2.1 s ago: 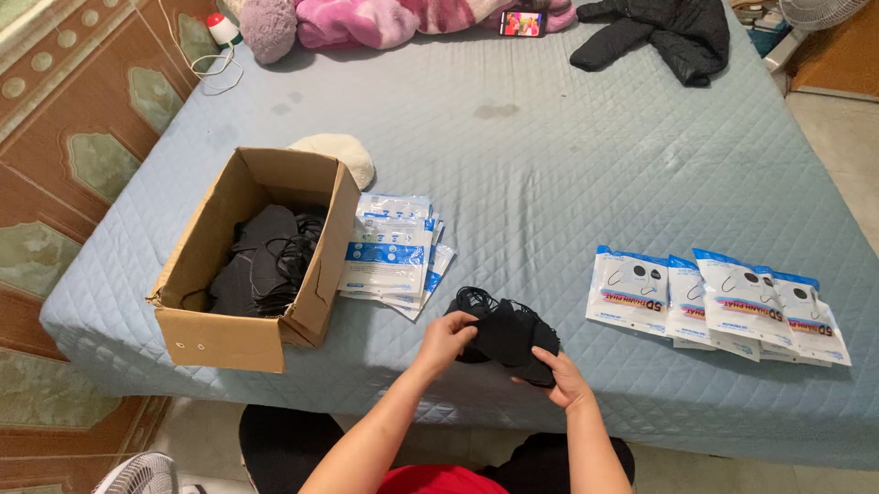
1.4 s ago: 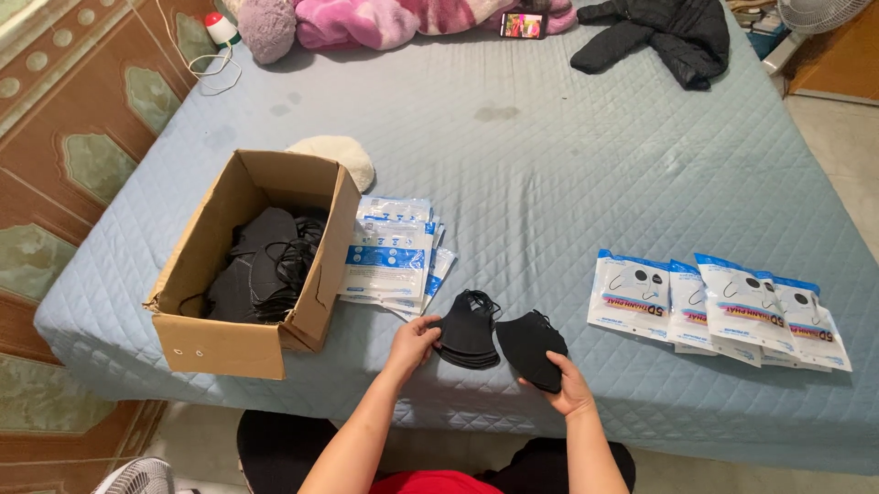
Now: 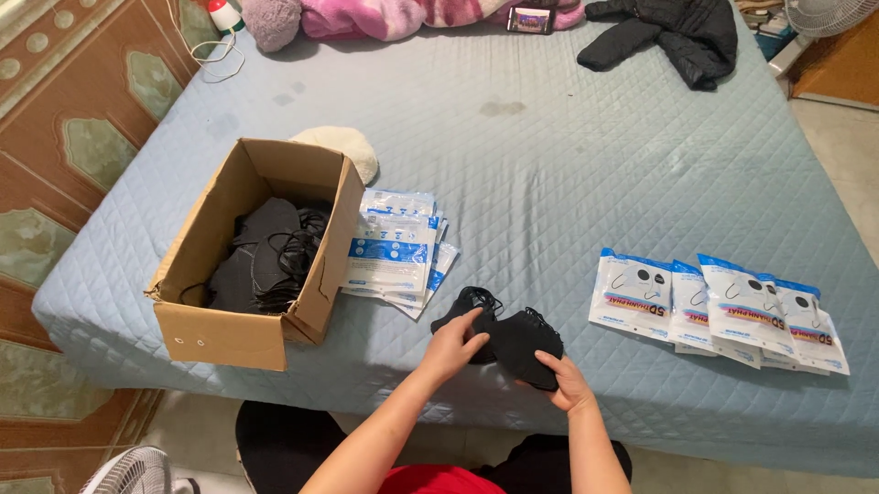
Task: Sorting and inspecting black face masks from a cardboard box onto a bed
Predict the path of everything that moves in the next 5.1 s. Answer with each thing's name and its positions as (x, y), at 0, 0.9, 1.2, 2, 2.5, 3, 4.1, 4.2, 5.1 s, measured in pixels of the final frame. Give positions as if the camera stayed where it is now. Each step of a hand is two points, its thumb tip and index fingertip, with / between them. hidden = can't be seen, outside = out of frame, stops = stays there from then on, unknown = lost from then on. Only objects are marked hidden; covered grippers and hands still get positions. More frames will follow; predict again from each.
black face mask: hidden (485, 316) (467, 319) (469, 324) hidden hidden hidden hidden hidden
left hand: (484, 337)/(481, 309) (458, 308)/(460, 305) (437, 321)/(441, 314) (441, 327)/(448, 316) (448, 324)/(452, 315) (493, 344)/(489, 318) (450, 304)/(449, 294) (444, 312)/(444, 301) (444, 323)/(439, 305)
right hand: (535, 352)/(525, 342) (538, 349)/(526, 343) (546, 348)/(539, 338) (542, 349)/(528, 344) (536, 351)/(529, 341) (532, 353)/(524, 341) (547, 344)/(533, 337) (551, 346)/(538, 337) (537, 349)/(528, 340)

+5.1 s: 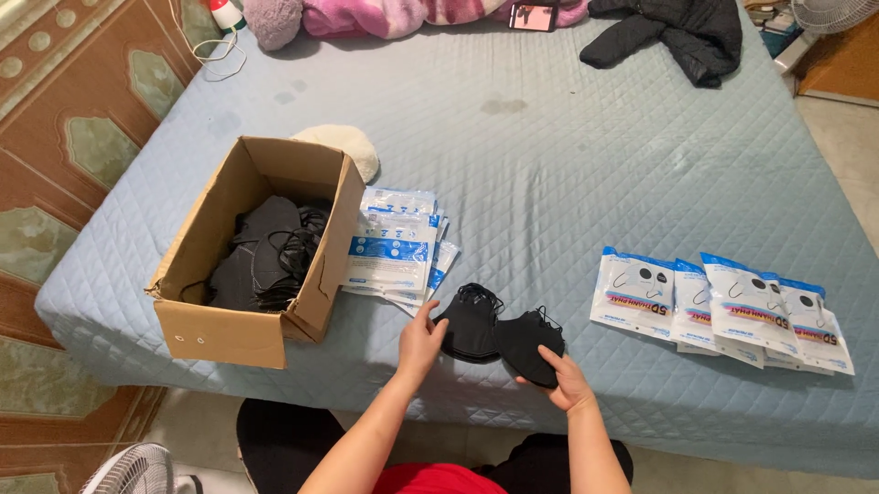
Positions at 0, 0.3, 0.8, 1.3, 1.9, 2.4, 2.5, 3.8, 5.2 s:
black face mask: hidden hidden hidden (493, 313) (467, 321) (467, 324) (467, 323) hidden hidden
black face mask: hidden hidden hidden hidden hidden hidden hidden (516, 339) (467, 323)
left hand: (444, 321)/(439, 303) (494, 340)/(488, 313) (495, 344)/(494, 340) (462, 311)/(461, 308) (436, 325)/(442, 313) (437, 328)/(442, 311) (436, 328)/(440, 313) (491, 342)/(487, 343) (438, 327)/(441, 314)

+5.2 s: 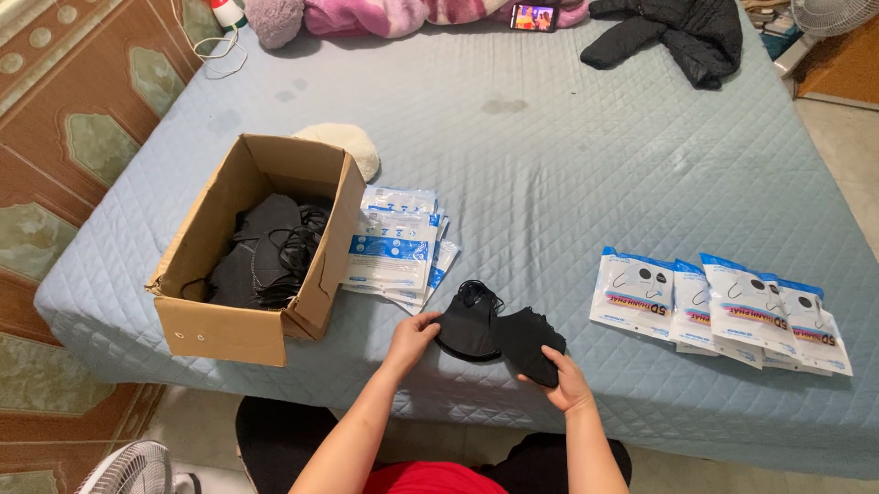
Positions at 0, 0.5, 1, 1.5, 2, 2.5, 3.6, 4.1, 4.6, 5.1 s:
black face mask: hidden hidden (513, 342) (472, 305) (469, 321) hidden hidden hidden hidden hidden
black face mask: hidden hidden hidden hidden hidden hidden (491, 318) (466, 318) hidden hidden
left hand: (438, 327)/(441, 313) (479, 332)/(478, 309) (482, 336)/(482, 338) (442, 307)/(442, 301) (439, 322)/(442, 312) (444, 318)/(447, 307) (462, 306)/(462, 306) (437, 316)/(442, 312) (437, 317)/(440, 312) (480, 331)/(480, 313)

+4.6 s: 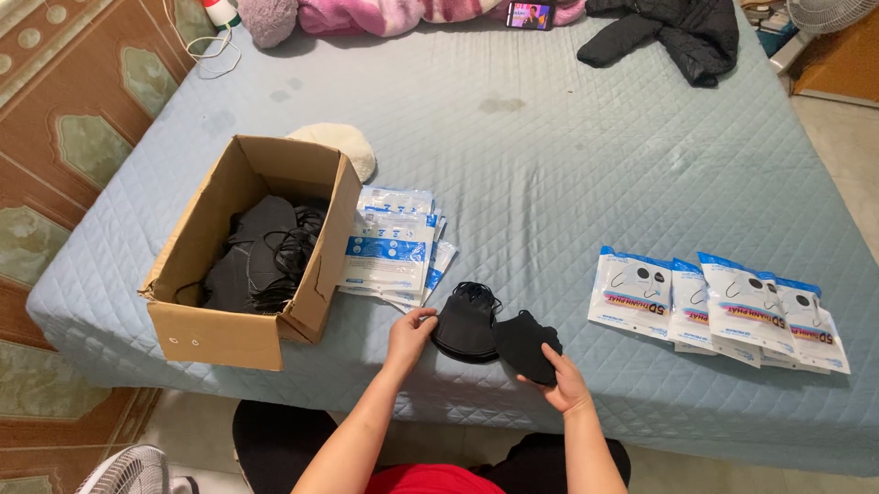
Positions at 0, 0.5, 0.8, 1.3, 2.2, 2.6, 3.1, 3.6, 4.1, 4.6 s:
black face mask: hidden hidden hidden (505, 335) (464, 323) hidden hidden hidden hidden hidden
black face mask: hidden hidden hidden hidden hidden hidden hidden (496, 334) (462, 314) hidden
left hand: (434, 319)/(438, 314) (478, 333)/(478, 314) (495, 347)/(493, 332) (473, 328)/(478, 320) (434, 325)/(437, 314) (445, 321)/(449, 309) (491, 343)/(493, 326) (467, 323)/(472, 321) (431, 314)/(437, 314) (435, 320)/(437, 312)

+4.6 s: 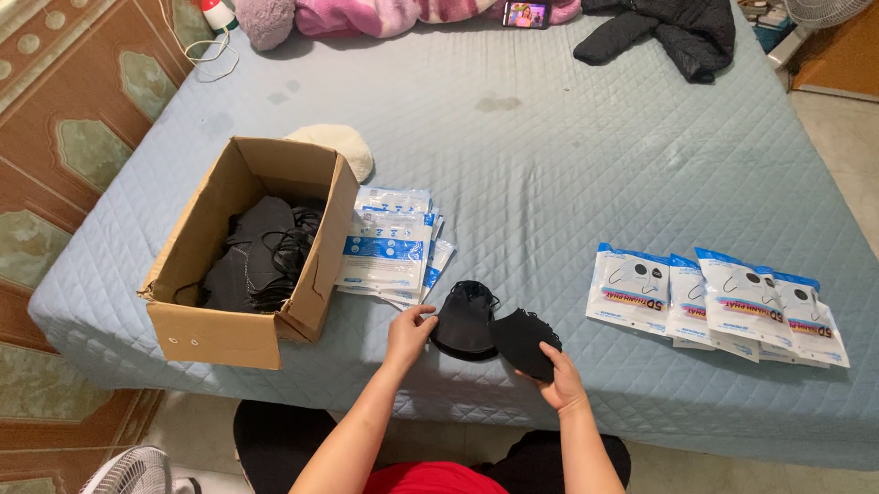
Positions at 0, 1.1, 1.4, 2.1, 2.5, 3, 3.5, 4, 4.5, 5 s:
black face mask: hidden (502, 337) (480, 310) (463, 320) hidden hidden hidden hidden hidden hidden
black face mask: hidden hidden hidden hidden hidden hidden (491, 322) (462, 315) hidden hidden
left hand: (433, 319)/(435, 311) (471, 329)/(472, 331) (448, 304)/(450, 303) (430, 323)/(436, 312) (449, 317)/(451, 305) (483, 338)/(480, 339) (460, 315)/(461, 311) (432, 322)/(437, 310) (438, 316)/(439, 302) (485, 338)/(483, 334)
right hand: (540, 343)/(530, 338) (530, 346)/(522, 338) (535, 342)/(525, 335) (542, 340)/(532, 335) (534, 344)/(526, 335) (527, 346)/(519, 342) (531, 344)/(518, 343) (546, 340)/(532, 334) (533, 345)/(521, 339) (523, 348)/(515, 345)

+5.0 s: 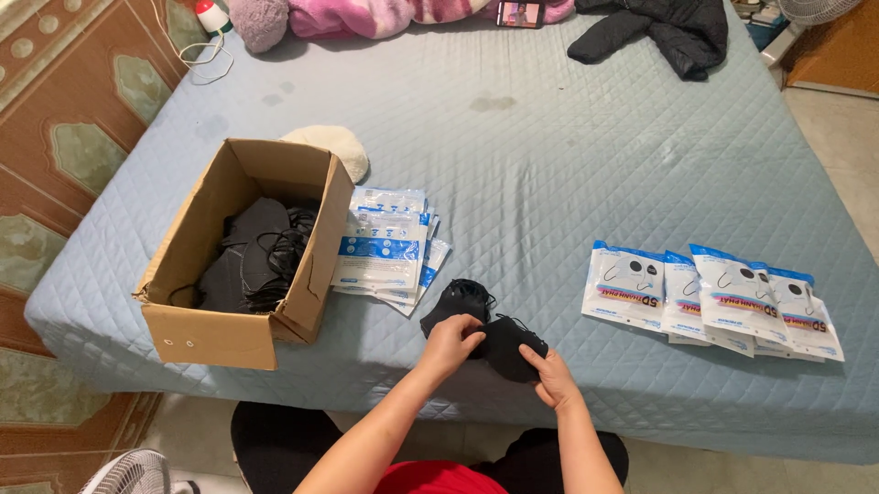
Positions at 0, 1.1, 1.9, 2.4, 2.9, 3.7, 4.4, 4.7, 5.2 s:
bunch of black face masks: (515, 349) (513, 330) hidden hidden hidden hidden hidden hidden hidden
stack of black face masks: (456, 307) (456, 307) (440, 350) (410, 346) (356, 366) (83, 327) (136, 322) (186, 383) (270, 409)
white and blue plastic pouch: (378, 251) (378, 251) (378, 251) (378, 251) (378, 251) (378, 251) (440, 256) (469, 309) (470, 327)
black face mask: (508, 343) (457, 317) hidden hidden hidden hidden hidden hidden hidden
left hand: (482, 335)/(480, 332) (427, 325)/(429, 310) (459, 345)/(442, 331) (441, 342)/(443, 318) (420, 340)/(424, 326) (380, 334)/(383, 320) (378, 336)/(382, 320) (412, 364)/(417, 343) (420, 363)/(432, 335)
right hand: (520, 345)/(512, 342) (519, 323)/(520, 317) (475, 339)/(495, 325) (465, 343)/(477, 317) (465, 336)/(480, 350) (384, 287)/(390, 272) (443, 279)/(448, 288) (458, 340)/(462, 345) (456, 353)/(461, 361)

